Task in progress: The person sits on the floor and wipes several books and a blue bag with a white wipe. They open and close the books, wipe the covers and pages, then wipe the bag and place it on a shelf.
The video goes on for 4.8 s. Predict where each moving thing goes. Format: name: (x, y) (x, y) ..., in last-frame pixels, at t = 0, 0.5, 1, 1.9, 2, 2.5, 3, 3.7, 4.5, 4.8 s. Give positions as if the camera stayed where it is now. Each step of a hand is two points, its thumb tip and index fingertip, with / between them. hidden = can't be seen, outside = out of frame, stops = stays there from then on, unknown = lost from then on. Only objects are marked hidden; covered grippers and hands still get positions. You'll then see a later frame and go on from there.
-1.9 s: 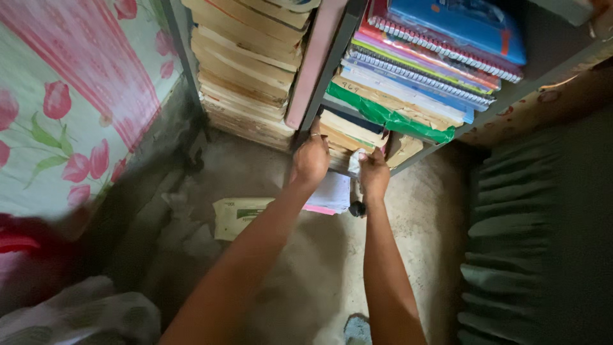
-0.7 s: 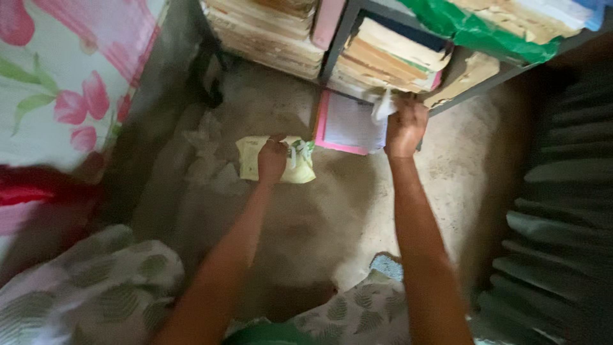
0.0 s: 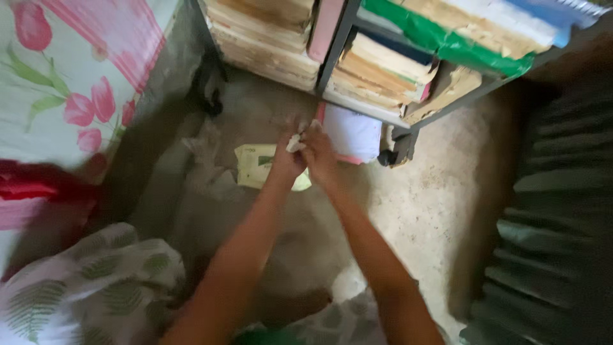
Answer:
white wipe: (295, 144) (326, 106) (217, 109) hidden hidden hidden hidden hidden hidden hidden
left hand: (294, 123)/(308, 123) (331, 110)/(328, 106) (191, 97)/(208, 105) unknown
right hand: (304, 147)/(308, 133) (343, 111)/(339, 92) (317, 149)/(318, 111) unknown

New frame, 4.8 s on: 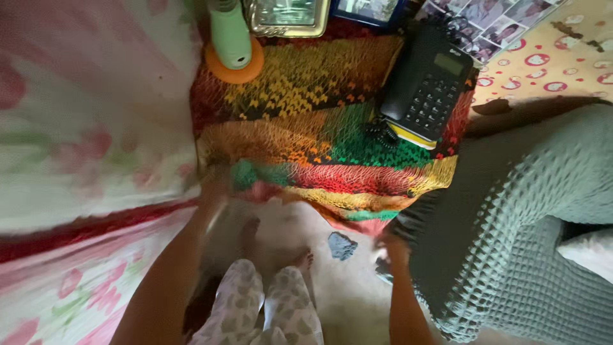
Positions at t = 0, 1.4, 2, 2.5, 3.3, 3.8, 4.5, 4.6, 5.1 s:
left hand: (231, 188)/(225, 178) (257, 219)/(242, 199) (322, 209)/(317, 170) (325, 221)/(317, 180) (270, 186)/(321, 176) (325, 255)/(345, 215) (264, 193)/(320, 207) (259, 195)/(315, 210) (349, 257)/(353, 208)
right hand: (386, 232)/(384, 229) (264, 227)/(285, 208) (328, 211)/(361, 182) (325, 221)/(361, 190) (451, 280)/(414, 229) (322, 265)/(366, 222) (482, 310)/(429, 246) (484, 314)/(434, 253) (354, 272)/(412, 236)

